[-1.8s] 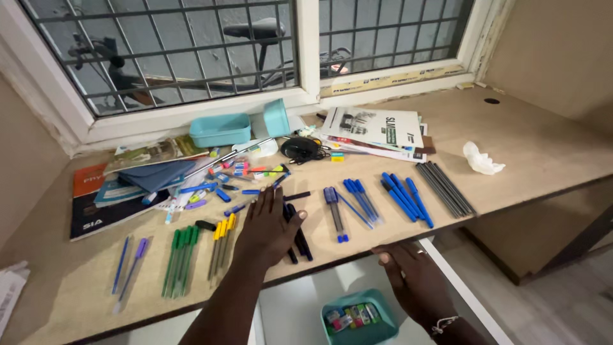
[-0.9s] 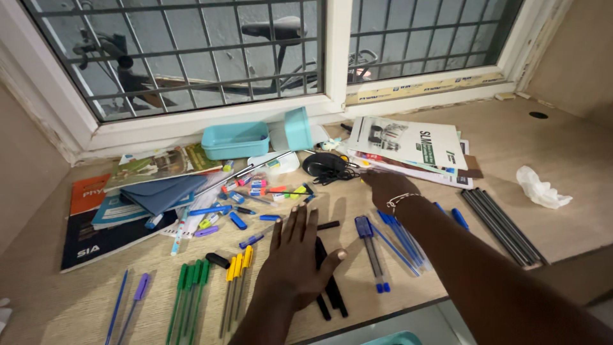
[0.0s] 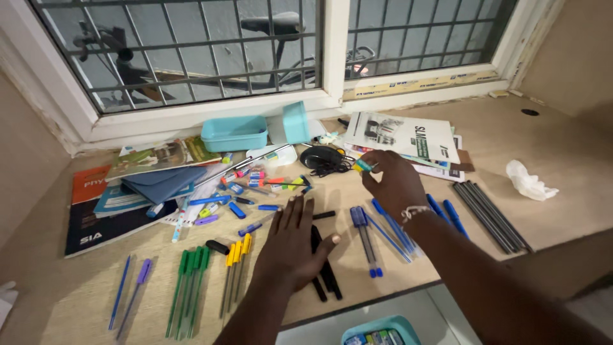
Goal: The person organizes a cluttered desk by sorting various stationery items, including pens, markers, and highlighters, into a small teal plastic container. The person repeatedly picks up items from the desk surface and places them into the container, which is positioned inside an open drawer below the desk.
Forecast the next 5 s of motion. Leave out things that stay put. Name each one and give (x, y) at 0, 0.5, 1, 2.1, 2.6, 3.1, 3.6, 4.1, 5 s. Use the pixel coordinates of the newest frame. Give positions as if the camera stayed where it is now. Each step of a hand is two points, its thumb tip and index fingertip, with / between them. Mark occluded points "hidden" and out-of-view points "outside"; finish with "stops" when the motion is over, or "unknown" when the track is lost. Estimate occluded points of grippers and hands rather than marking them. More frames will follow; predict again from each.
teal and yellow eraser: (362, 167) (394, 261) (387, 342) (376, 340) (375, 324) stops
lime green and white eraser: (208, 211) (208, 211) (208, 211) (208, 211) (208, 211) (208, 211) hidden hidden (223, 226)
left hand: (336, 237)/(306, 199) (333, 234)/(304, 199) (331, 233)/(303, 199) (328, 232)/(309, 214) (328, 232)/(306, 212) (323, 229)/(306, 208) (212, 208)/(202, 205) (204, 208)/(197, 209) (237, 226)/(223, 219)
right hand: (365, 176)/(365, 161) (403, 286)/(403, 264) outside/(389, 341) outside (364, 239)/(369, 209) (368, 238)/(375, 208) (370, 228)/(374, 206) (371, 228)/(375, 211) (378, 241)/(376, 221)

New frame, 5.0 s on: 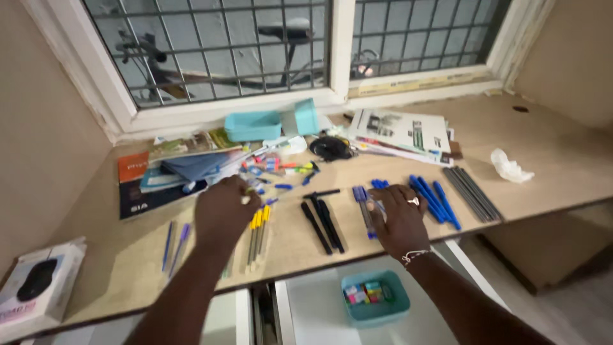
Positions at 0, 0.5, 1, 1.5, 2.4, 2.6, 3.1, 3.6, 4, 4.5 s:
small teal plastic container: (375, 297) (375, 297) (375, 297) (383, 316) (381, 316) stops
lime green and white eraser: (246, 199) (365, 267) (387, 300) stops
left hand: (258, 198)/(247, 193) (370, 283)/(369, 269) (379, 321)/(382, 301) (369, 343)/(367, 335) outside outside outside outside (373, 328)/(370, 327) (332, 248)/(304, 212)
right hand: (371, 212)/(371, 197) (391, 288)/(381, 264) (399, 326)/(396, 299) (411, 327)/(404, 311) (415, 313)/(405, 303) (409, 320)/(412, 302) (408, 319)/(414, 303) (404, 315)/(412, 303) (411, 300)/(418, 295) (379, 288)/(379, 257)

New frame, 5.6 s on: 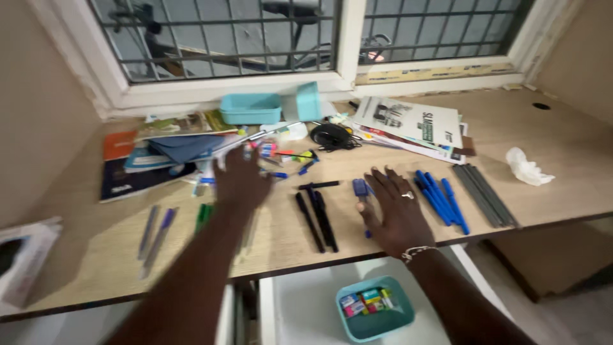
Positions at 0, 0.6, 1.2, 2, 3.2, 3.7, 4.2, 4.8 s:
blue and white eraser: hidden hidden (256, 154) (366, 232) (354, 314) (354, 316) (352, 311) (351, 304)
left hand: (272, 176)/(254, 146) (232, 176)/(234, 171) (251, 157)/(255, 152) (359, 238)/(364, 224) (348, 323)/(350, 310) (343, 324)/(347, 311) (353, 305)/(356, 291) (335, 258)/(292, 217)
right hand: (361, 206)/(369, 176) (360, 207)/(369, 179) (363, 207)/(371, 181) (373, 247)/(371, 219) (381, 326)/(369, 316) (382, 323)/(371, 312) (373, 319)/(367, 305) (358, 252)/(367, 205)

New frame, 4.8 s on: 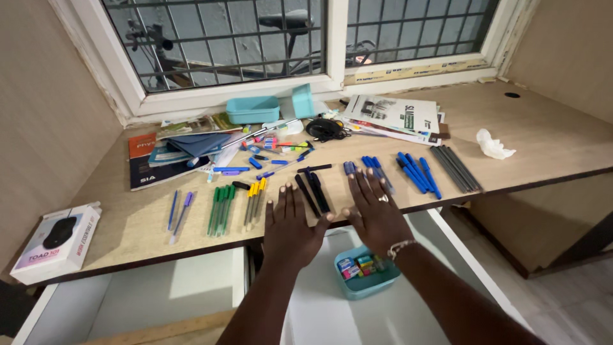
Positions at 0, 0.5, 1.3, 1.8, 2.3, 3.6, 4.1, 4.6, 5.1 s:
neon yellow eraser: (301, 147) (301, 147) (301, 147) (304, 143) (307, 140) (341, 200) (354, 247) (354, 255) (378, 252)
left hand: (329, 218)/(294, 188) (323, 191)/(293, 163) (299, 140)/(304, 137) (299, 147)/(296, 147) (302, 146)/(302, 140) (345, 208)/(338, 196) (354, 252)/(349, 245) (357, 262)/(350, 254) (360, 255)/(359, 254)
right hand: (347, 212)/(353, 174) (344, 192)/(352, 159) (338, 193)/(346, 159) (336, 193)/(345, 161) (338, 191)/(347, 158) (369, 189)/(370, 183) (368, 260)/(366, 247) (383, 271)/(379, 256) (385, 269)/(386, 259)

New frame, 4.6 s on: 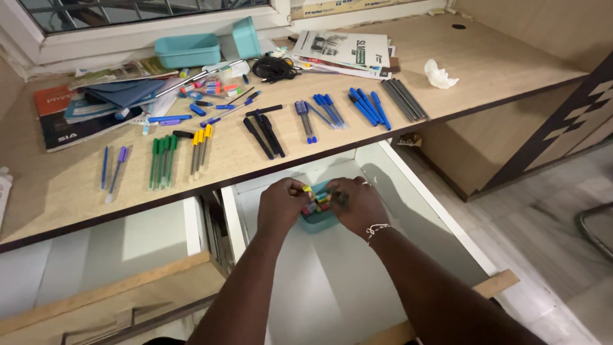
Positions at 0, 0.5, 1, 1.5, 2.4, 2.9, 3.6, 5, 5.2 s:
small teal plastic container: (320, 209) (320, 209) (329, 210) (327, 210) (329, 210) (329, 209) (330, 210) (332, 216) (332, 216)
neon yellow eraser: (307, 190) (330, 184) (337, 191) (330, 197) stops
left hand: (310, 195)/(303, 189) (312, 188)/(312, 188) (308, 209)/(309, 196) (303, 209)/(310, 202) (307, 212)/(309, 202) (308, 210)/(312, 202) (310, 210)/(311, 204) (291, 132)/(264, 100) (284, 122)/(259, 93)
right hand: (334, 199)/(330, 186) (337, 198)/(338, 188) (340, 200)/(343, 196) (341, 202)/(337, 198) (350, 192)/(341, 196) (345, 204)/(349, 211) (343, 205)/(344, 209) (296, 118)/(298, 91) (292, 114)/(298, 88)

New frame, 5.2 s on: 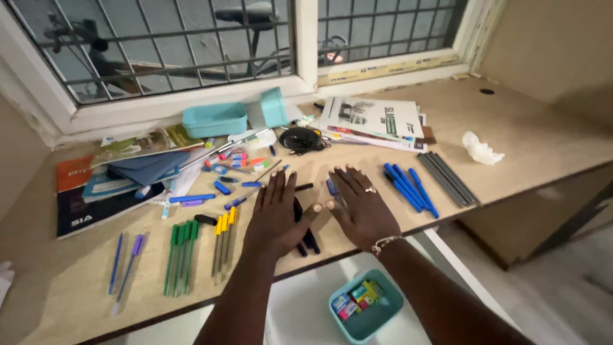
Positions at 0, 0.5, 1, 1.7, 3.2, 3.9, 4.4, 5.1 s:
white eraser with green end: (260, 167) (262, 165) (264, 164) (259, 150) (374, 266) (382, 301) (383, 303) hidden
left hand: (319, 207)/(290, 173) (277, 170)/(269, 154) (254, 165)/(260, 163) (255, 156)/(254, 149) (382, 262)/(374, 249) (353, 301)/(349, 291) (354, 304)/(348, 297) (343, 306)/(345, 306)
right hand: (330, 202)/(335, 172) (330, 198)/(337, 171) (330, 197)/(339, 177) (332, 199)/(338, 178) (384, 280)/(380, 246) (393, 309)/(379, 285) (393, 313)/(380, 286) (387, 325)/(378, 320)

